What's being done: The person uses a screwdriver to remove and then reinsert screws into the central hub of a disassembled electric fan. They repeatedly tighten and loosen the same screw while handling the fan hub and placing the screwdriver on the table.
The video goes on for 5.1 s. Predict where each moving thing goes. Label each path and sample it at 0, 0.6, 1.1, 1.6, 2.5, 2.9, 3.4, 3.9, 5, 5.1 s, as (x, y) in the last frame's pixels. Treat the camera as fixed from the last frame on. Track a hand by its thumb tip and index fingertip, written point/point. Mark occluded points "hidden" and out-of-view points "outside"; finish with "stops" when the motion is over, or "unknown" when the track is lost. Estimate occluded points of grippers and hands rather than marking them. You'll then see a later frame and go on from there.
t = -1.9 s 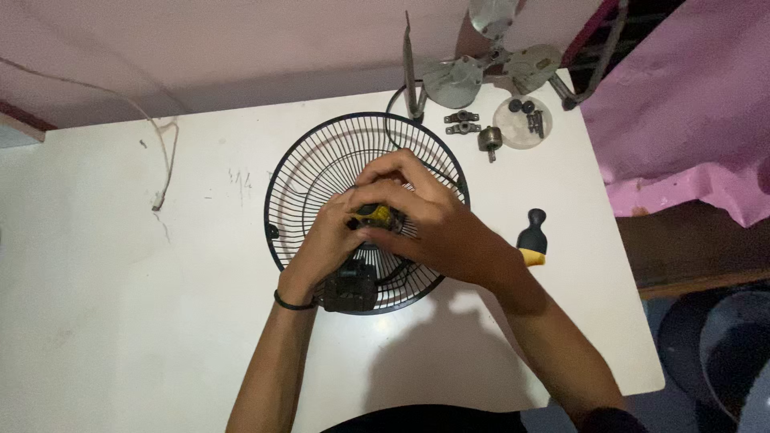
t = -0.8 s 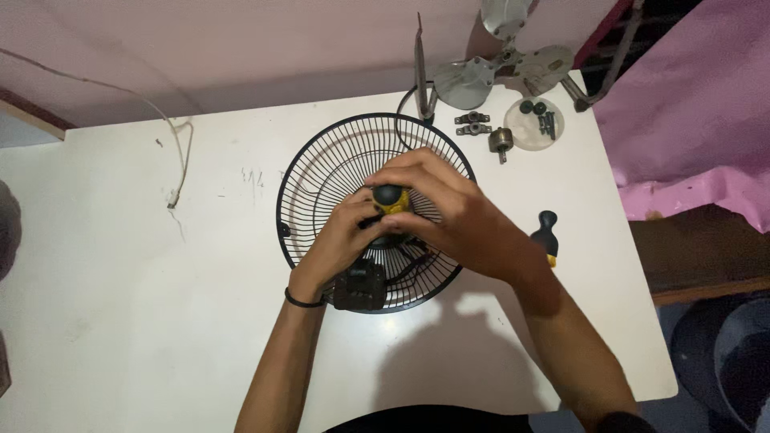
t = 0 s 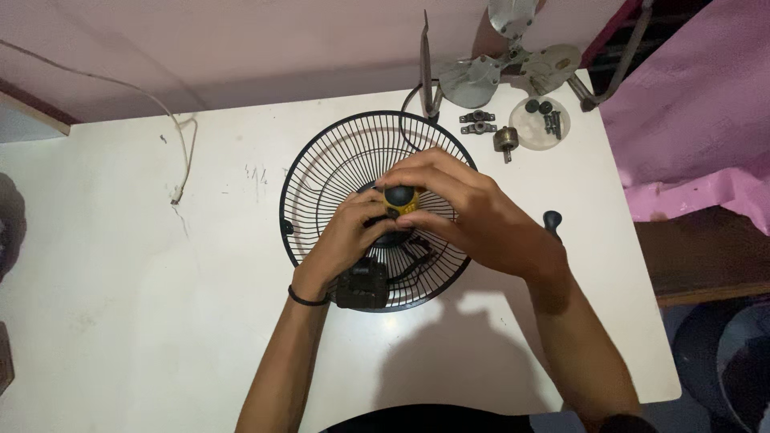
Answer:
yellow and black screwdriver: (401, 198) (391, 210) (392, 201) (389, 214) (395, 205) (397, 201) (401, 198) (414, 189) (329, 202) (324, 205)
left hand: (399, 228)/(402, 215) (391, 232)/(395, 207) (398, 233)/(405, 219) (401, 237)/(400, 210) (399, 234)/(403, 209) (399, 231)/(406, 209) (396, 225)/(397, 216) (395, 227)/(401, 211) (346, 240)/(349, 228) (348, 242)/(350, 236)
right hand: (399, 228)/(382, 184) (385, 247)/(370, 191) (393, 229)/(375, 184) (384, 243)/(370, 197) (385, 238)/(368, 188) (386, 233)/(372, 183) (392, 230)/(378, 179) (396, 219)/(396, 161) (316, 230)/(313, 179) (311, 234)/(308, 186)

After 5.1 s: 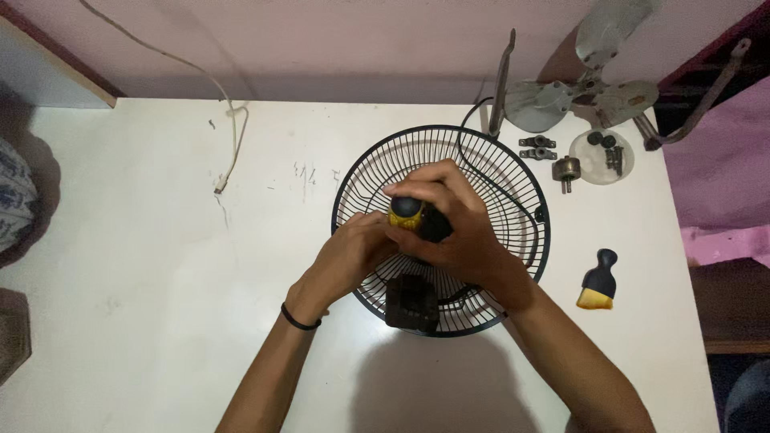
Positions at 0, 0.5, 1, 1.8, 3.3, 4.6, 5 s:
yellow and black screwdriver: (405, 213) (411, 218) (410, 221) (405, 225) (406, 232) (397, 229) (397, 231)
left hand: (402, 250)/(404, 243) (395, 253)/(397, 244) (396, 252)/(404, 240) (395, 252)/(405, 240) (391, 258)/(390, 252) (397, 257)/(397, 247) (399, 257)/(402, 246)
right hand: (384, 240)/(396, 191) (388, 243)/(404, 201) (385, 245)/(401, 203) (387, 246)/(399, 208) (387, 266)/(412, 209) (387, 261)/(391, 220) (385, 271)/(389, 212)

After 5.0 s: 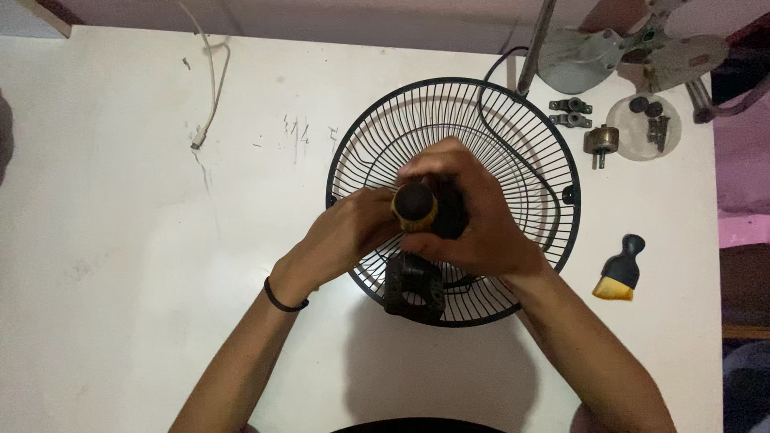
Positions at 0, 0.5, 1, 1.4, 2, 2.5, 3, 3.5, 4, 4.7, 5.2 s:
left hand: (409, 231)/(413, 219) (395, 229)/(403, 220) (397, 227)/(406, 218) (399, 225)/(396, 222) (407, 227)/(407, 221) (401, 228)/(398, 221) (399, 228)/(401, 222) (402, 227)/(397, 220) (402, 228)/(399, 222) (400, 229)/(409, 219) (401, 232)/(408, 221)
right hand: (398, 253)/(407, 183) (396, 249)/(409, 191) (399, 253)/(414, 175) (398, 250)/(414, 191) (390, 253)/(417, 184) (396, 256)/(409, 200) (395, 261)/(419, 184) (396, 249)/(408, 196) (393, 253)/(416, 191) (391, 245)/(416, 189) (391, 258)/(415, 184)

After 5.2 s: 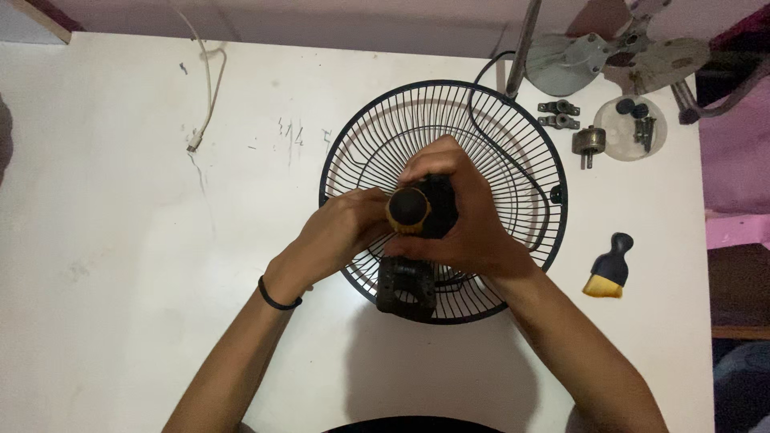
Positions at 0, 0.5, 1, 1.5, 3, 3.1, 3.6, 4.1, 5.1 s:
left hand: (395, 231)/(402, 220) (392, 227)/(396, 218) (394, 227)/(394, 220) (398, 227)/(398, 222) (397, 229)/(393, 220) (396, 227)/(390, 217) (397, 226)/(389, 220) (394, 229)/(386, 222) (395, 227)/(394, 214)
right hand: (384, 255)/(407, 183) (385, 241)/(416, 183) (390, 244)/(406, 190) (385, 247)/(419, 182) (395, 237)/(416, 179) (396, 233)/(417, 179) (395, 238)/(408, 176) (392, 240)/(418, 169) (392, 228)/(409, 180)

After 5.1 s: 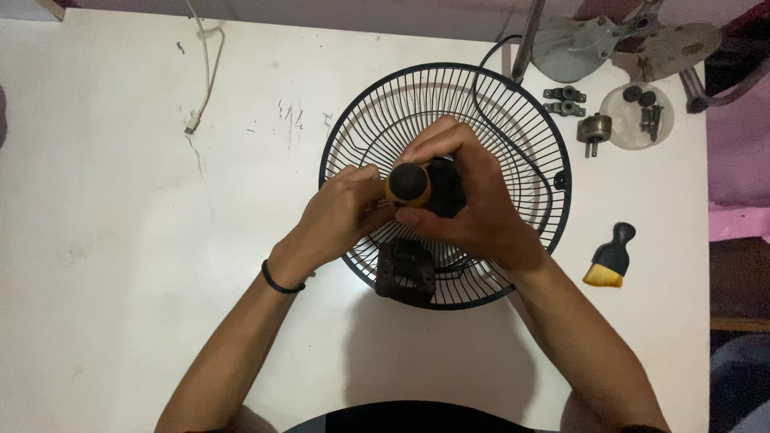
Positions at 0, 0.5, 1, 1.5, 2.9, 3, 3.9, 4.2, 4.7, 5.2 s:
right hand: (393, 213)/(410, 164) (385, 238)/(409, 166) (390, 220)/(410, 166) (392, 236)/(412, 165) (391, 236)/(411, 158) (393, 230)/(417, 161) (392, 223)/(407, 172) (398, 220)/(397, 176) (392, 234)/(405, 175) (388, 241)/(406, 161)

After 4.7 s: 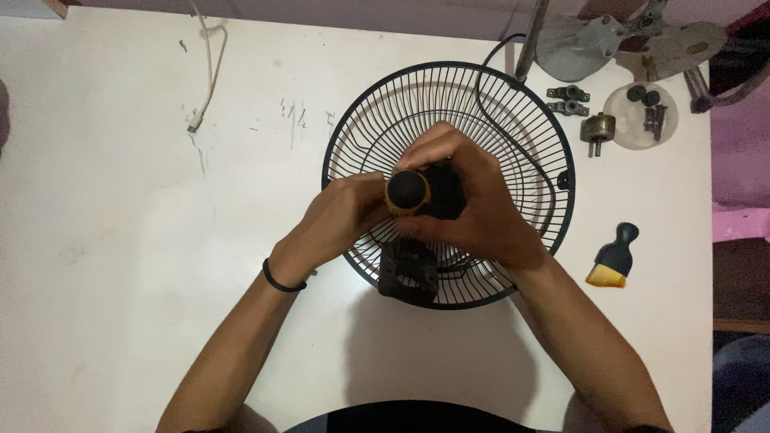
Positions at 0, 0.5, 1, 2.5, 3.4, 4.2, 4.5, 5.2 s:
right hand: (393, 232)/(406, 173) (388, 240)/(407, 158) (388, 237)/(412, 161) (394, 234)/(417, 164) (399, 234)/(395, 168) (410, 230)/(394, 191) (402, 252)/(402, 176) (408, 220)/(397, 183)

